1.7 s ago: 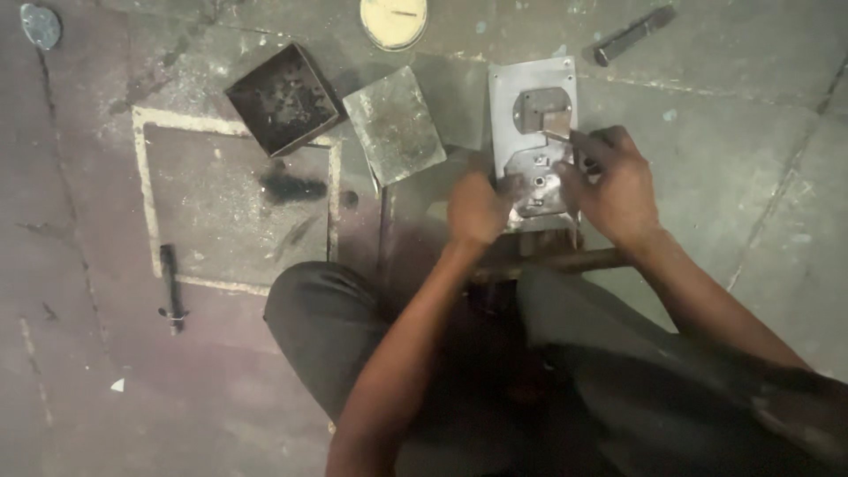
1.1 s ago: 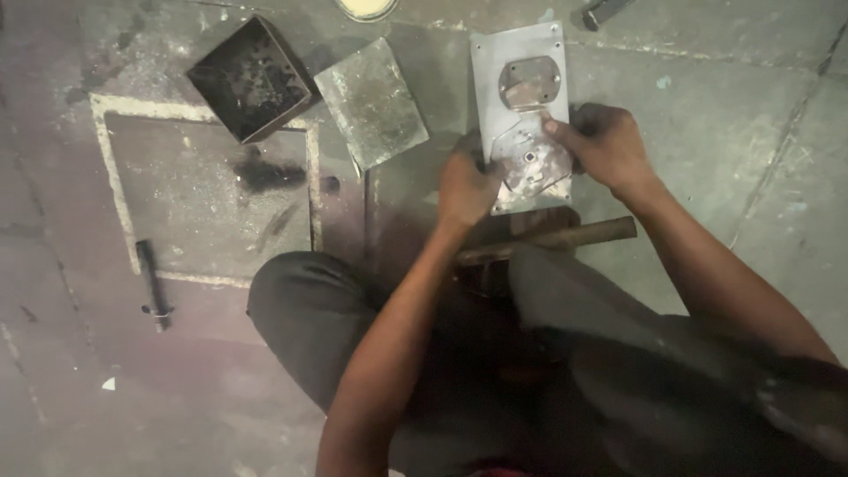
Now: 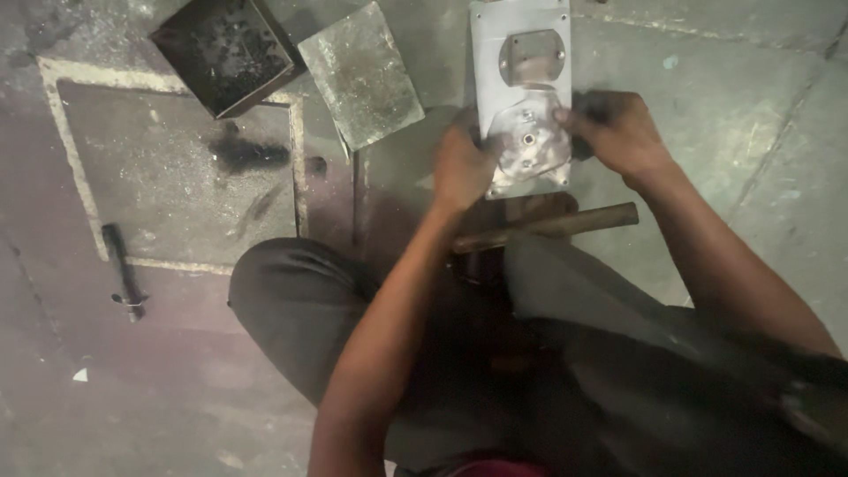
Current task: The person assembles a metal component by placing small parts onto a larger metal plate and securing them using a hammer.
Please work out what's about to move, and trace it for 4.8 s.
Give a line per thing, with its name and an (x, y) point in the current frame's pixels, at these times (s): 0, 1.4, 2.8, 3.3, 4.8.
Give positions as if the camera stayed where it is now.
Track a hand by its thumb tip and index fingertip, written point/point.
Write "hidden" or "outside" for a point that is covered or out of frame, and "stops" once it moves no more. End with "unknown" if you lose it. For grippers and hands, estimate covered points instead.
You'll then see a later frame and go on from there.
small octagonal metal plate with tab: (529, 133) (524, 137) (534, 128) (493, 103) (518, 148)
ball-peen hammer with wooden handle: (541, 228) (541, 228) (529, 223) (523, 248) (653, 106)
left hand: (506, 134)/(488, 114) (500, 131)/(492, 118) (499, 160)/(501, 94) (452, 105)/(449, 91) (501, 139)/(487, 128)
right hand: (555, 120)/(567, 130) (556, 130)/(561, 110) (554, 239)/(545, 213) (523, 197)/(515, 149) (601, 141)/(612, 116)

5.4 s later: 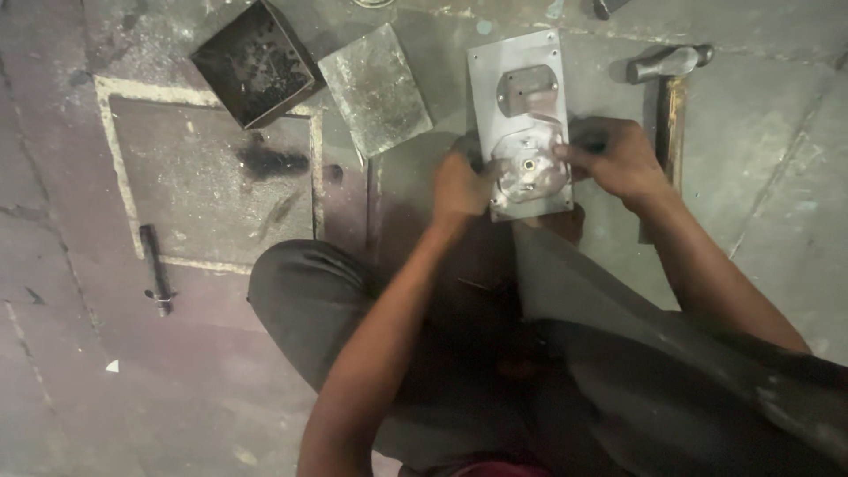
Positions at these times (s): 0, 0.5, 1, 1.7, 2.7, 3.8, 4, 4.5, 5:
small octagonal metal plate with tab: (530, 158) (531, 160) (530, 157) (532, 158) (480, 124) (410, 69) (418, 74) (421, 66) (421, 80)
ball-peen hammer with wooden handle: (672, 122) (672, 122) (672, 122) (672, 122) (672, 122) (685, 132) (605, 119) (635, 66) (528, 130)
left hand: (504, 163)/(484, 146) (507, 167)/(492, 140) (507, 149)/(491, 141) (474, 162)/(458, 133) (504, 183)/(481, 135) (439, 107)/(373, 4) (445, 113)/(383, 6) (438, 103)/outside (450, 122)/(389, 22)
right hand: (558, 149)/(567, 138) (555, 143)/(568, 147) (561, 155)/(562, 145) (546, 124)/(546, 79) (490, 115)/(483, 67) (663, 141)/(702, 123) (587, 149)/(631, 90) (559, 140)/(588, 79) (513, 140)/(530, 82)

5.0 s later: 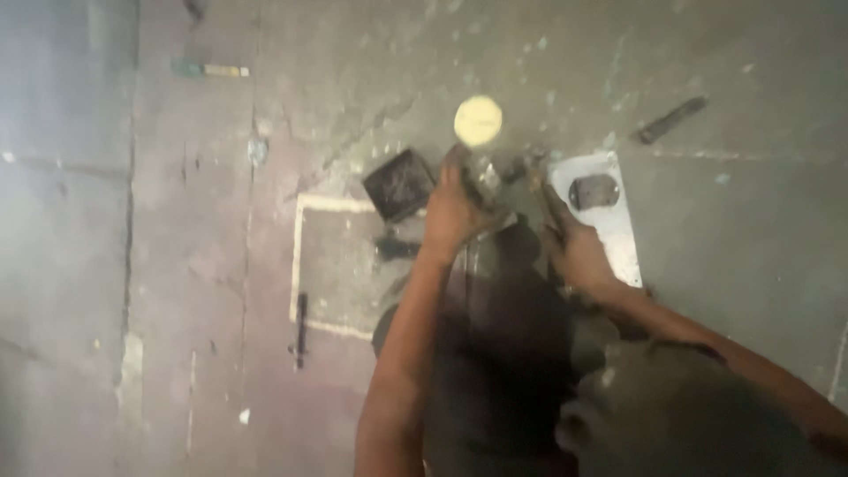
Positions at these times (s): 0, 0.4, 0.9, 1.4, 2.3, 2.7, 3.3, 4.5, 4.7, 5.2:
small octagonal metal plate with tab: (482, 186) (475, 194) (469, 194) (468, 183) (460, 204) (516, 219) (595, 249) (594, 250) (593, 248) (588, 242)
ball-peen hammer with wooden handle: (551, 212) (591, 184) (571, 200) (532, 206) (714, 214) (693, 214) stops
left hand: (504, 213)/(462, 153) (498, 205)/(453, 151) (492, 211)/(449, 154) (486, 207)/(449, 147) (453, 227)/(445, 231) (495, 228)/(492, 229) (575, 253)/(554, 259) (572, 239)/(557, 235) (571, 238)/(557, 232) (573, 243)/(551, 243)
right hand: (553, 225)/(562, 185) (562, 210)/(567, 204) (548, 218)/(552, 195) (540, 238)/(517, 190) (720, 232)/(734, 202) (626, 209)/(629, 198) (616, 243)/(636, 227) (615, 249)/(623, 238) (617, 247)/(624, 240) (591, 214)/(604, 176)

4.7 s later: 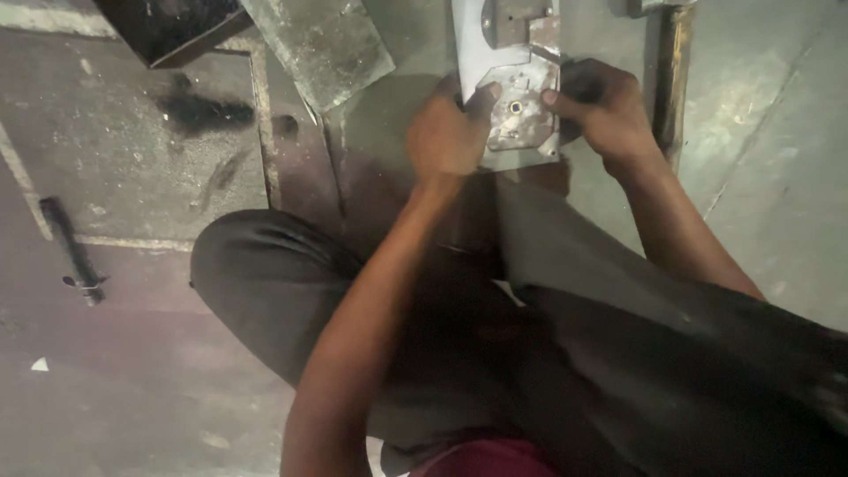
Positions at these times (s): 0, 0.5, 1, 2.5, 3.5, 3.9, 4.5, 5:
small octagonal metal plate with tab: (519, 102) (517, 95) (518, 94) (521, 80) outside outside outside outside
ball-peen hammer with wooden handle: (673, 69) (673, 69) (673, 69) (673, 69) outside (450, 20) outside (706, 59)
left hand: (496, 89)/(471, 78) (495, 96)/(459, 95) (500, 105)/(476, 111) (497, 127)/(481, 34) outside/(251, 21) outside/(272, 41) outside/(274, 22) (289, 72)/(287, 2)
right hand: (548, 100)/(556, 87) (529, 49)/outside (543, 44)/outside (557, 35)/outside (479, 44)/outside (464, 28)/outside (445, 73)/outside (688, 68)/(726, 21)

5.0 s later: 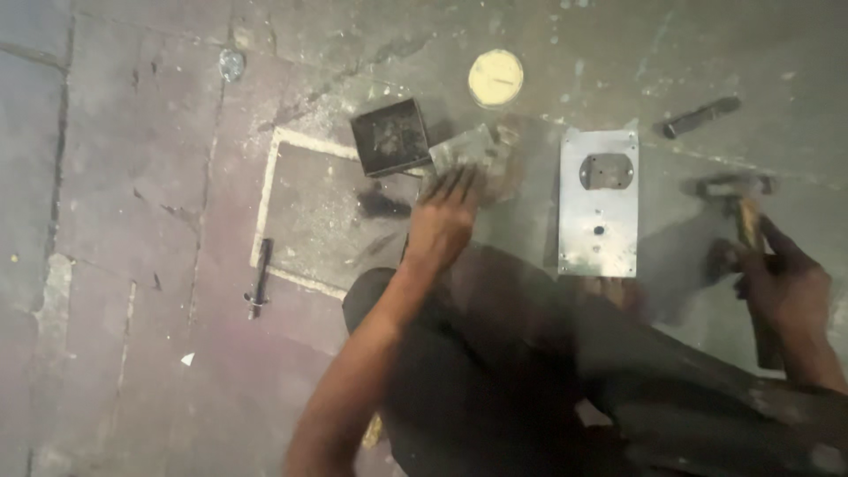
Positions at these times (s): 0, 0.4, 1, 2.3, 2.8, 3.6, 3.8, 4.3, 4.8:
small octagonal metal plate with tab: (485, 170) (487, 175) (601, 230) stops
ball-peen hammer with wooden handle: (753, 245) (768, 257) stops
left hand: (463, 205)/(476, 173) (478, 184)/(439, 178) (574, 238)/(561, 237) (582, 225)/(556, 223) (578, 233)/(560, 230) (578, 232)/(558, 231) (576, 239)/(558, 232) (580, 228)/(559, 229) (578, 227)/(558, 231)
right hand: (737, 248)/(764, 222) (661, 224)/(668, 197) (623, 230)/(634, 223) (626, 233)/(631, 234) (621, 221)/(632, 232) (630, 232)/(636, 232) (627, 223)/(638, 231) (631, 242)/(635, 234) (634, 239)/(634, 235)

